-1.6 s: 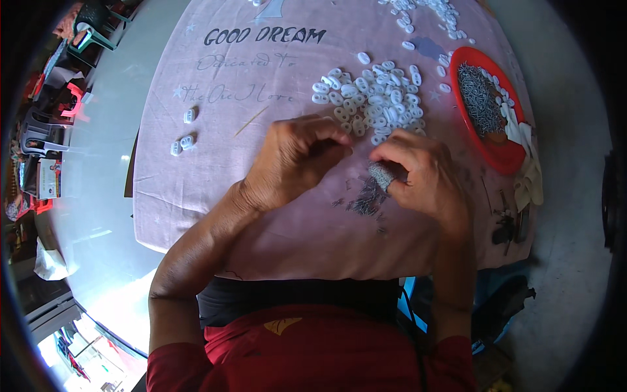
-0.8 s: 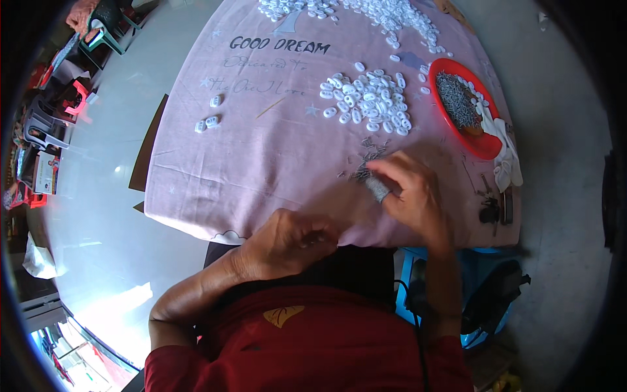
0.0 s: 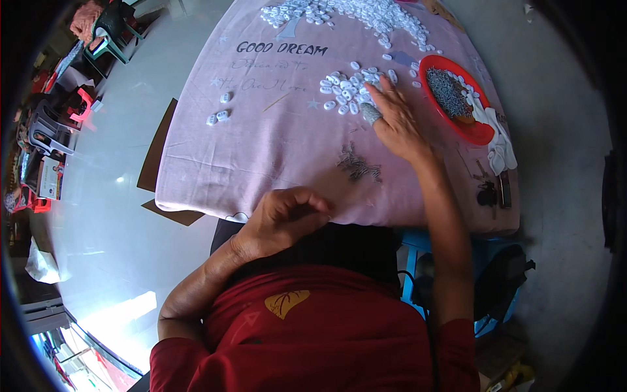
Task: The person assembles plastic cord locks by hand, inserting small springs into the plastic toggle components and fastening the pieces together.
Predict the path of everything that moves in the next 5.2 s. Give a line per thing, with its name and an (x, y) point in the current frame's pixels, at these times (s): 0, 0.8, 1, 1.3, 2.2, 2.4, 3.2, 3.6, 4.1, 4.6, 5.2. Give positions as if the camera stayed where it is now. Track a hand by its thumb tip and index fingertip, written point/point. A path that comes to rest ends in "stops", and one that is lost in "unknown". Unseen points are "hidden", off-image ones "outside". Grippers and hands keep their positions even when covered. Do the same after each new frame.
white plastic toggle insert: hidden hidden hidden (336, 172) (316, 164) (316, 163) (334, 182) (334, 183) (333, 185) (333, 186) (335, 190)
bunch of white cord lock parts: (376, 98) (370, 142) stops
left hand: (323, 221)/(325, 218) (326, 193)/(328, 189) (333, 189)/(333, 183) (329, 180)/(330, 175) (310, 168)/(315, 158) (310, 169)/(315, 157) (326, 183)/(334, 174) (334, 196)/(344, 184) (334, 191)/(341, 183) (330, 187)/(341, 179) (329, 196)/(337, 181)
right hand: (374, 111)/(369, 83) (372, 180)/(357, 154) (373, 192)/(354, 163) (376, 138)/(361, 123) (380, 142)/(372, 130) (374, 144)/(365, 133) (355, 180)/(351, 170) (359, 189)/(354, 181) (355, 193)/(350, 183) stops

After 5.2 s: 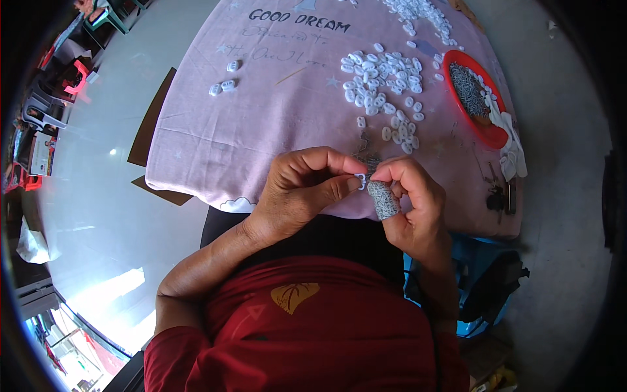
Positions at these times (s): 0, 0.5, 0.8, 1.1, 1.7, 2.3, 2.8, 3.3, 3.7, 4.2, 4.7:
right hand: (379, 190)/(381, 177) (379, 191)/(380, 178) (377, 190)/(379, 178) (374, 195)/(374, 184) (376, 199)/(377, 183) (375, 199)/(375, 185) (369, 197)/(367, 182) (373, 195)/(371, 181) (368, 197)/(368, 185) (374, 194)/(372, 178) (366, 200)/(366, 187)

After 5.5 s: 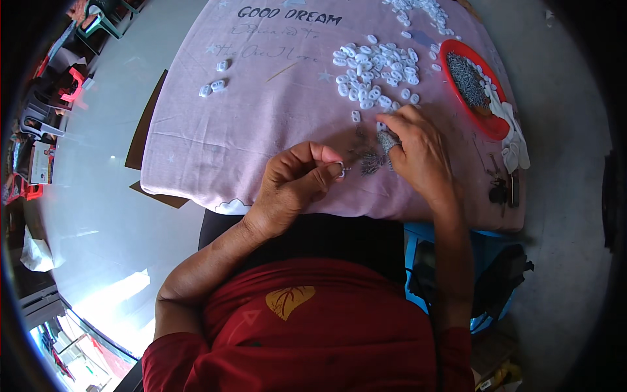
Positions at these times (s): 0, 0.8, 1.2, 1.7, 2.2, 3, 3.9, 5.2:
white plastic toggle insert: (339, 170) (348, 177) (349, 178) (349, 177) (351, 179) (349, 175) (350, 175) (355, 176)
white oval cord lock housing: (381, 126) (374, 174) (374, 178) (377, 175) (362, 179) (364, 173) stops
small metal spring: (347, 169) (356, 176) (358, 177) (358, 176) (357, 176) (355, 174) hidden hidden
left hand: (333, 169)/(339, 163) (342, 174)/(343, 171) (343, 176)/(349, 171) (342, 177)/(347, 171) (345, 179)/(350, 172) (344, 177)/(346, 171) (341, 175)/(346, 172) (343, 174)/(351, 178)
right hand: (400, 137)/(385, 117) (380, 183)/(371, 160) (378, 188)/(372, 163) (386, 188)/(381, 165) (372, 191)/(365, 163) (372, 185)/(370, 163) (370, 187)/(365, 165) (359, 193)/(367, 162)

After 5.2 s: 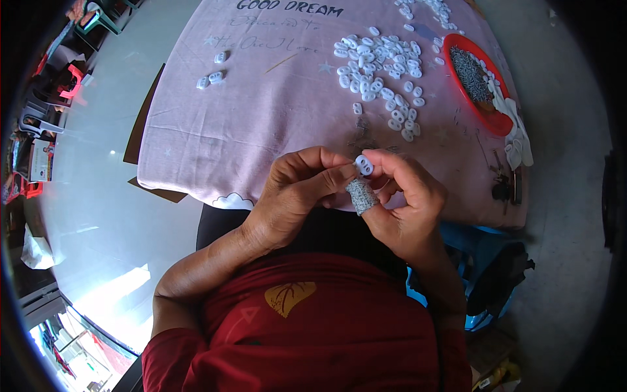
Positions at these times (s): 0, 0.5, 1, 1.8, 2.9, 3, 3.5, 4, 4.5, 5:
white oval cord lock housing: (363, 165) (359, 176) (354, 176) (356, 186) (365, 180) (364, 179) (275, 121) (220, 91) stops
left hand: (345, 166)/(353, 170) (350, 164)/(355, 173) (346, 173)/(350, 177) (346, 182)/(351, 187) (349, 180)/(358, 181) (350, 179)/(358, 179) (219, 99)/(218, 91) (320, 144)/(333, 123) (356, 117)/(361, 103) (347, 129)/(347, 116)
right hand: (362, 186)/(369, 154) (364, 181)/(362, 149) (374, 186)/(364, 161) (373, 194)/(373, 191) (385, 189)/(374, 162) (383, 188)/(373, 160) (423, 156)/(418, 144) (406, 160)/(396, 147) (411, 159)/(411, 145) (418, 173)/(408, 154)

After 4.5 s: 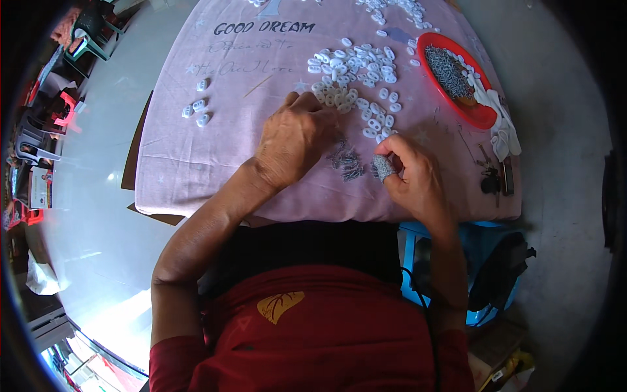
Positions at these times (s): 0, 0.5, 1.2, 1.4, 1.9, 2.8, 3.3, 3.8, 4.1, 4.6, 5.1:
white plastic toggle insert: (329, 127) (326, 132) (343, 178) (348, 181) (347, 183) (346, 180) (347, 183) (346, 186) (350, 190) (344, 192) (343, 200)
small metal spring: hidden (380, 166) (356, 183) (354, 183) (352, 185) (354, 184) (354, 185) (353, 189) (353, 191) (353, 194) (349, 194)
left hand: (333, 131)/(337, 117) (325, 144)/(323, 132) (334, 176)/(343, 172) (340, 178)/(346, 174) (342, 181)/(349, 180) (337, 182)/(343, 176) (339, 186)/(346, 182) (339, 187)/(347, 187) (337, 190)/(349, 177) (336, 199)/(347, 182) (337, 206)/(344, 193)
right hand: (392, 165)/(390, 152) (398, 178)/(385, 161) (370, 193)/(361, 178) (366, 193)/(360, 177) (365, 189)/(359, 175) (363, 195)/(368, 182) (365, 198)/(371, 184) (364, 203)/(367, 190) (364, 203)/(367, 189) (364, 206)/(364, 192) (357, 210)/(356, 198)

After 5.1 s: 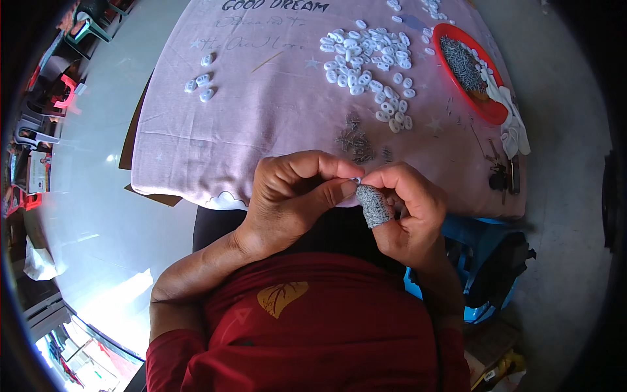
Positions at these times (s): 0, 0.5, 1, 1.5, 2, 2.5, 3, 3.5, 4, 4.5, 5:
white plastic toggle insert: (356, 183) (350, 176) (347, 177) (341, 179) (340, 173) (338, 167) (339, 167) (339, 166) (339, 164) (343, 165) (348, 167)
white oval cord lock housing: hidden hidden hidden hidden hidden hidden hidden (411, 121) (402, 145) (373, 166) (365, 168)
small metal spring: (360, 178) (356, 178) (354, 179) (352, 177) (349, 176) (347, 170) (348, 170) (348, 168) (348, 166) (353, 166) (355, 168)
left hand: (348, 189)/(357, 176) (346, 178)/(352, 166) (343, 180)/(348, 167) (335, 184)/(343, 172) (334, 178)/(342, 164) (333, 173)/(341, 159) (333, 171)/(342, 158) (333, 171)/(341, 157) (332, 167)/(341, 156) (337, 168)/(346, 157) (342, 170)/(349, 158)
right hand: (369, 195)/(370, 182) (370, 190)/(370, 172) (369, 190)/(368, 175) (356, 191)/(357, 180) (405, 139)/(404, 122) (410, 144)/(405, 125) (405, 147)/(398, 124) (417, 138)/(415, 117) (412, 152)/(405, 137) (379, 177)/(376, 152) (375, 183)/(369, 155)

